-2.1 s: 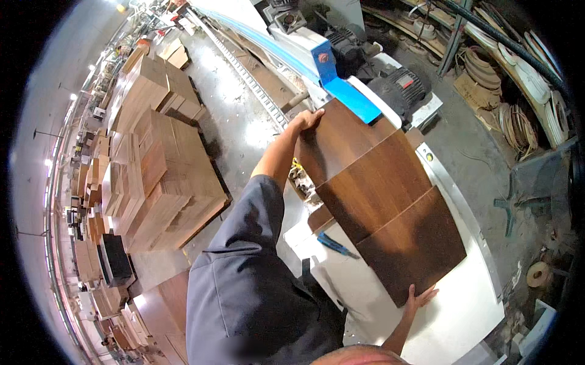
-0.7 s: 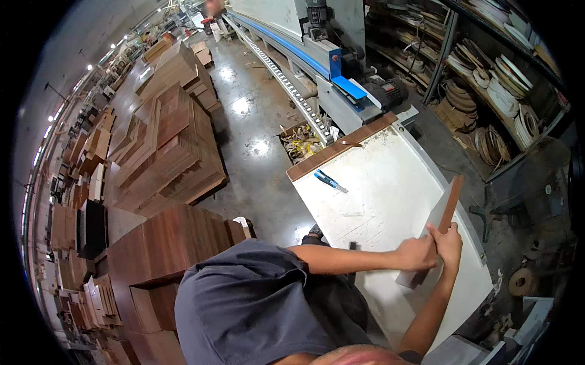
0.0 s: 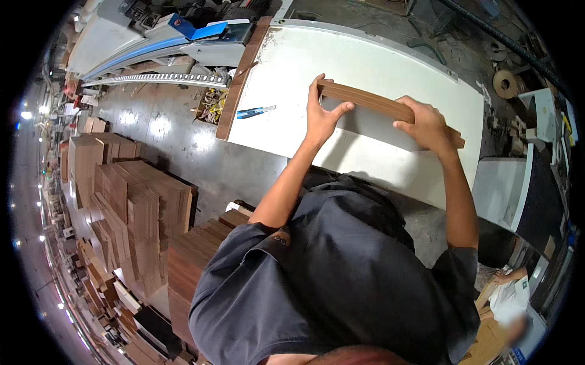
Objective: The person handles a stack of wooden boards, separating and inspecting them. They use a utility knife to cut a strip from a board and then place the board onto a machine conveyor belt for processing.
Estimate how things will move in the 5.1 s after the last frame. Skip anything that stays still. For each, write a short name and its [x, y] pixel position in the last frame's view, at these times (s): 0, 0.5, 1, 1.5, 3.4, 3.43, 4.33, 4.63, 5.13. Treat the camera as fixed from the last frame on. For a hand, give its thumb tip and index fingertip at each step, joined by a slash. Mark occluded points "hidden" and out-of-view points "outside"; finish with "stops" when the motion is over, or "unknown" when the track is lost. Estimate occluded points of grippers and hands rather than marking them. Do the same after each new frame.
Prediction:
stack of dark wood-grain boards: [379, 117] [391, 121] [391, 120] [378, 118] [387, 118] [386, 117] [380, 115] [380, 112] [376, 111]
left hand: [358, 109]/[321, 75] [354, 106]/[326, 79] [337, 101]/[326, 80] [347, 127]/[332, 108] [315, 92]/[314, 75] [315, 92]/[313, 75] [288, 86]/[288, 73] [292, 84]/[289, 68] [290, 82]/[286, 66]
right hand: [397, 125]/[401, 109] [450, 140]/[461, 130] [443, 133]/[475, 129] [397, 119]/[408, 93] [438, 143]/[447, 139] [437, 143]/[446, 139] [418, 137]/[435, 130] [412, 136]/[428, 129] [405, 137]/[422, 132]

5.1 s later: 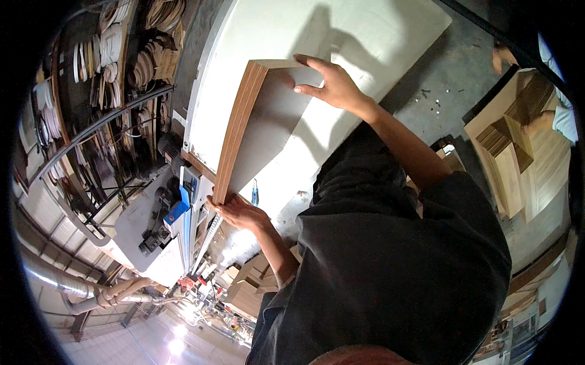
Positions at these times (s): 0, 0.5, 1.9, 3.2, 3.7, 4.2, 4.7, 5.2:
stack of dark wood-grain boards: [256, 126] [261, 127] [253, 169] [257, 181] [259, 179] [264, 172] [260, 159] [283, 186]
single dark wood-grain board: hidden hidden hidden hidden hidden hidden [244, 144] [258, 113]
left hand: [215, 209]/[207, 196] [229, 197]/[221, 179] [266, 179]/[243, 178] [248, 230]/[237, 228] [263, 216]/[244, 210] [269, 199]/[241, 199] [258, 191]/[229, 192] [286, 199]/[267, 205]
right hand: [296, 90]/[299, 56] [297, 84]/[292, 48] [275, 115]/[254, 83] [269, 139]/[254, 99] [269, 105]/[253, 107] [248, 82]/[246, 83] [237, 60]/[230, 68] [247, 66]/[247, 59]

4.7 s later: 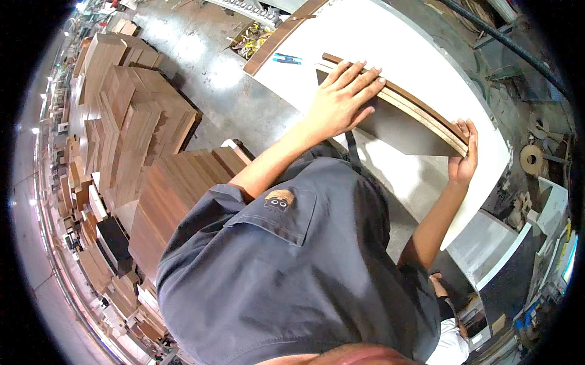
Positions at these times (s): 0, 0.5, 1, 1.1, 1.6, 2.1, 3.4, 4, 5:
stack of dark wood-grain boards: [395, 114] [387, 148] [369, 150] [371, 150] [383, 152] [382, 129] [357, 97] [254, 47] [179, 13]
single dark wood-grain board: [402, 94] [394, 89] [471, 145] [480, 162] [459, 203] [455, 195] [455, 195] hidden hidden
left hand: [372, 109]/[384, 81] [361, 140]/[359, 119] [349, 155]/[349, 141] [348, 155]/[348, 140] [354, 142]/[353, 122] [366, 122]/[359, 98] [358, 82]/[354, 50] [248, 48]/[228, 26] [160, 11]/[157, 4]
right hand: [476, 137]/[467, 119] [454, 118]/[450, 109] [502, 194]/[495, 176] [498, 209]/[491, 189] [475, 239]/[469, 233] [431, 178]/[453, 162] [385, 104]/[357, 101] outside/[285, 6] outside/[201, 7]

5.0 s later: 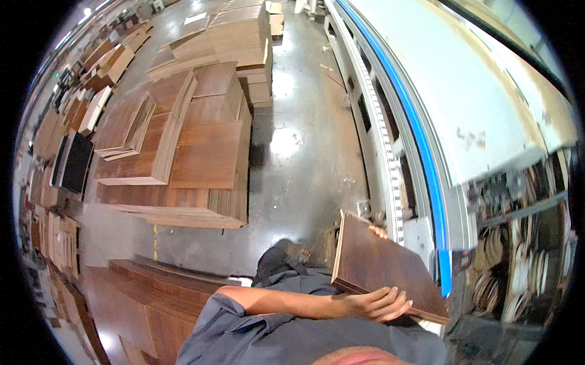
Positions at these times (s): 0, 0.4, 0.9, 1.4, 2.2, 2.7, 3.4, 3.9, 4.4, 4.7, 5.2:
stack of dark wood-grain boards: [384, 269] [380, 204] [357, 111] [325, 63] [309, 16] [312, 7] outside outside outside outside outside
left hand: [397, 311]/[408, 300] [389, 208]/[399, 193] [341, 81]/[341, 71] [314, 42]/[309, 40] [290, 9]/[286, 15] outside/[291, 5] outside outside outside outside outside
right hand: [403, 251]/[386, 239] [394, 177]/[380, 172] [378, 113]/[368, 114] [356, 78]/[350, 79] [332, 19]/[331, 28] [330, 9]/[332, 17] outside outside outside outside outside

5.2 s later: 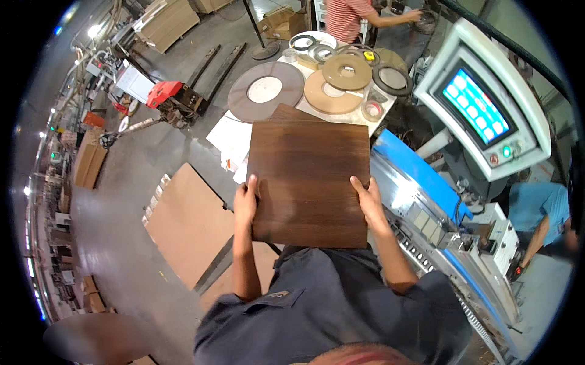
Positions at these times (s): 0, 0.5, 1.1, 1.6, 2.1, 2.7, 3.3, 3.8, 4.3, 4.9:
stack of dark wood-grain boards: [309, 182] [303, 163] stops
left hand: [255, 178]/[256, 190] [265, 153]/[249, 147] stops
right hand: [352, 179]/[357, 177] [319, 191]/[351, 187] stops

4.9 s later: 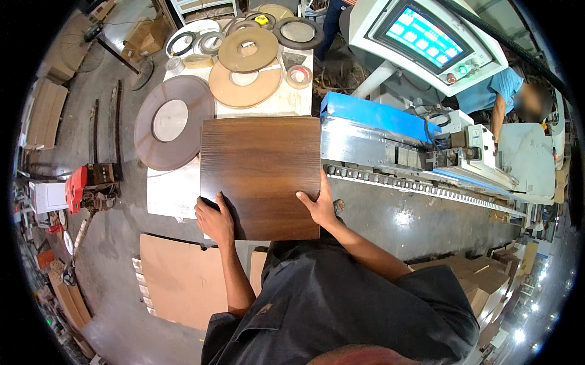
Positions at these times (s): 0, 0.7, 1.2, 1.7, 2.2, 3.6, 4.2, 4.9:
stack of dark wood-grain boards: [261, 177] [262, 173] [257, 173] [243, 170] [238, 169] [259, 173] [263, 172] [264, 174]
left hand: [217, 194]/[198, 199] [216, 193]/[197, 197] [211, 190]/[193, 195] [204, 190]/[192, 197] [199, 190]/[189, 198] [208, 189]/[192, 195] [210, 191]/[195, 196] [216, 194]/[199, 198]
right hand: [298, 193]/[321, 167] [295, 192]/[321, 168] [296, 192]/[314, 166] [357, 189]/[367, 170] [358, 182]/[365, 172] [364, 184]/[372, 167] [368, 182]/[373, 168] [369, 180]/[378, 169]

